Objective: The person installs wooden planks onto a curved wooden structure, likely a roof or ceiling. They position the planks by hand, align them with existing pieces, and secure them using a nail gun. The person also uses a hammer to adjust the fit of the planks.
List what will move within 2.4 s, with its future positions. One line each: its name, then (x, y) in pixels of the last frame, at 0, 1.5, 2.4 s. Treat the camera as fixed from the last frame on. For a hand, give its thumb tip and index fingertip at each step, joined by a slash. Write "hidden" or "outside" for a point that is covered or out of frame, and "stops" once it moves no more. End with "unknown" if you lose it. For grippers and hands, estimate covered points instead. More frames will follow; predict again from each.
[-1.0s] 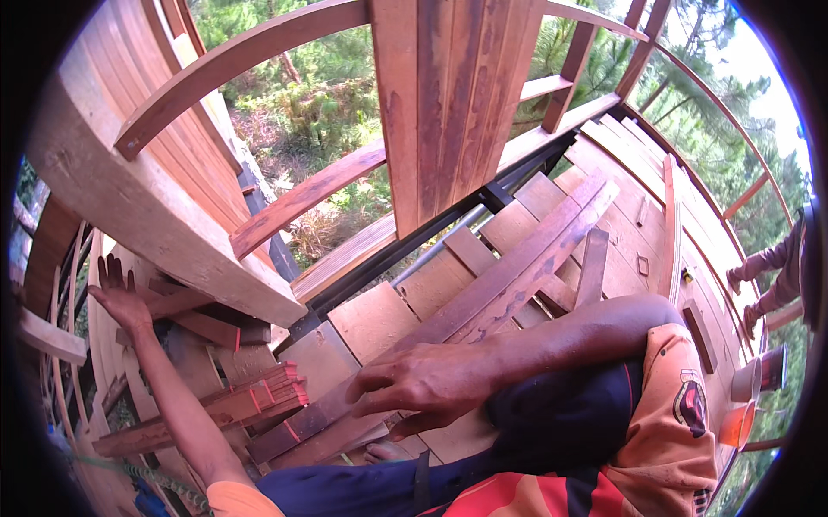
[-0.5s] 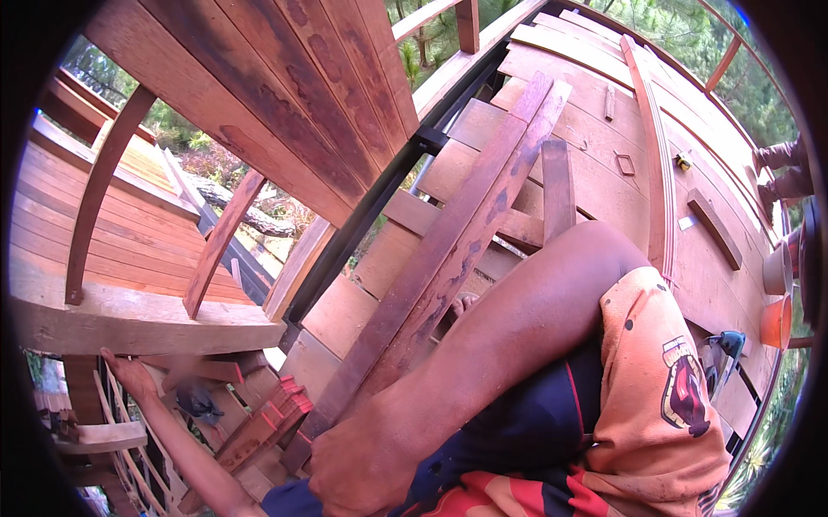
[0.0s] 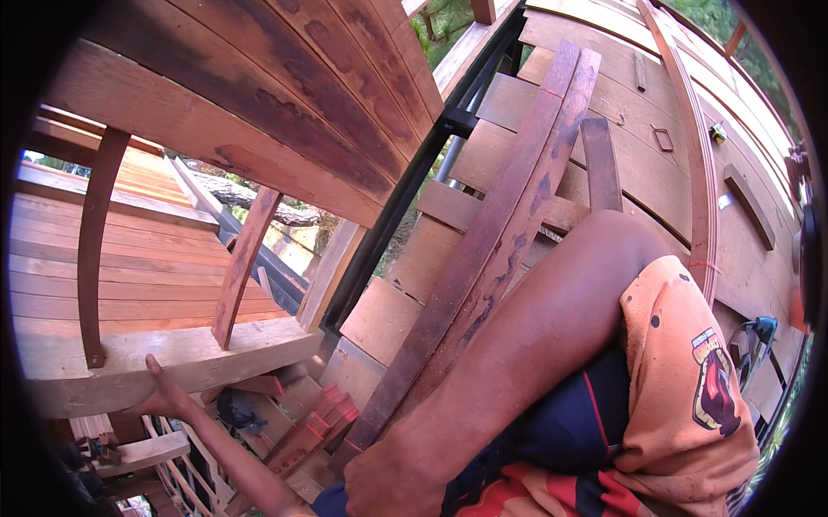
left hand: (145, 356)/(114, 400) (172, 402)/(217, 322) unknown

